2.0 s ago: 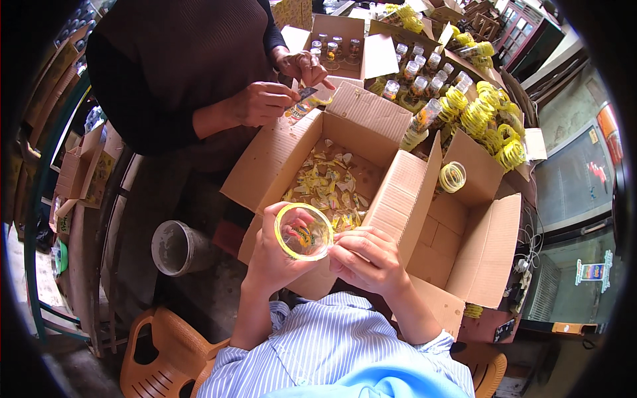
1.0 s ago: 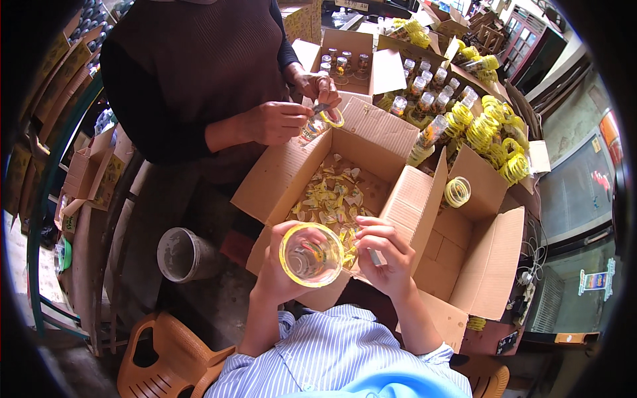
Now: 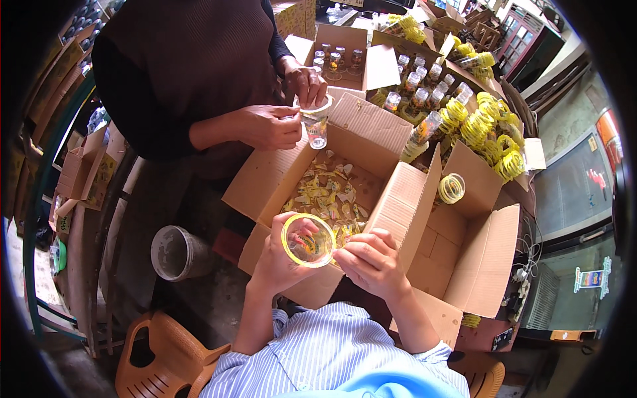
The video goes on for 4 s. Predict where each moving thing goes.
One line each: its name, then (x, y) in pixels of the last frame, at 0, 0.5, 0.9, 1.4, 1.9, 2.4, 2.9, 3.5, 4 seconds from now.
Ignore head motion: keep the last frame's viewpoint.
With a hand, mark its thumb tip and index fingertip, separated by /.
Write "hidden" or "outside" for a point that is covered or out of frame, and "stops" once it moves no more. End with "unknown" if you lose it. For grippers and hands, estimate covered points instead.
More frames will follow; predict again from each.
clear plastic cup with yellow rim: (308, 240) (312, 251) (305, 240) (294, 241) (302, 238) (307, 242) (297, 251) (302, 247) (306, 249)
left hand: (328, 259)/(304, 217) (329, 277)/(318, 230) (327, 260)/(304, 220) (315, 260)/(290, 221) (320, 256)/(296, 219) (322, 259)/(302, 223) (317, 262)/(289, 227) (324, 262)/(297, 224) (324, 261)/(299, 226)
right hand: (340, 259)/(338, 254) (336, 272)/(333, 266) (335, 248)/(333, 241) (347, 226)/(346, 229) (337, 251)/(335, 247) (334, 257)/(333, 251) (341, 240)/(345, 241) (331, 264)/(330, 260) (332, 266)/(330, 258)

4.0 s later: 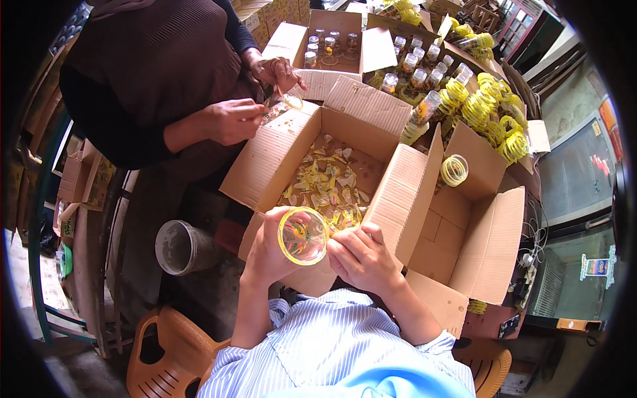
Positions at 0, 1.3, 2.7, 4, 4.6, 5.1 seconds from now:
left hand: (323, 248)/(294, 212) (318, 228)/(288, 204) (321, 233)/(293, 212) (320, 258)/(308, 218) (321, 239)/(296, 201) (320, 240)/(306, 205)
right hand: (331, 253)/(328, 245) (323, 250)/(324, 246) (324, 257)/(322, 247) (352, 228)/(353, 228) (318, 253)/(317, 242) (321, 255)/(319, 249)

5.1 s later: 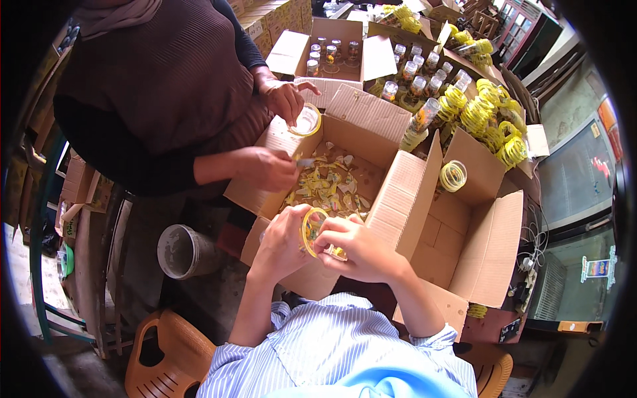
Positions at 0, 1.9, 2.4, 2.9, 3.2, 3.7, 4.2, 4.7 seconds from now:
clear plastic cup with yellow rim: (313, 233) (302, 242) (305, 247) (308, 245) (311, 239) (293, 229) (293, 236) (324, 262)
flat metal cutter blade: hidden hidden (367, 256) (371, 259) (371, 259) (355, 270) (364, 262) (371, 254)
left hand: (321, 243)/(307, 209) (315, 257)/(294, 221) (319, 266)/(303, 227) (319, 258)/(303, 230) (318, 246)/(307, 223) (304, 239)/(283, 216) (312, 247)/(283, 217) (346, 277)/(322, 230)
right hand: (322, 258)/(320, 252) (312, 266)/(310, 260) (314, 273)/(313, 269) (317, 270)/(317, 267) (319, 266)/(321, 259) (352, 251)/(353, 255) (330, 233)/(334, 222) (340, 275)/(360, 228)

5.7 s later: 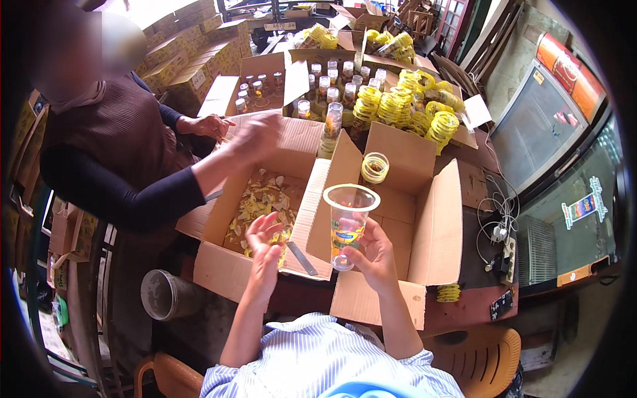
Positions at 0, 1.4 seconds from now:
clear plastic cup with yellow rim: (348, 225) (375, 167)
left hand: (275, 246)/(263, 214) (259, 286)/(231, 261)
right hand: (341, 252)/(352, 215) (369, 187)/(400, 155)

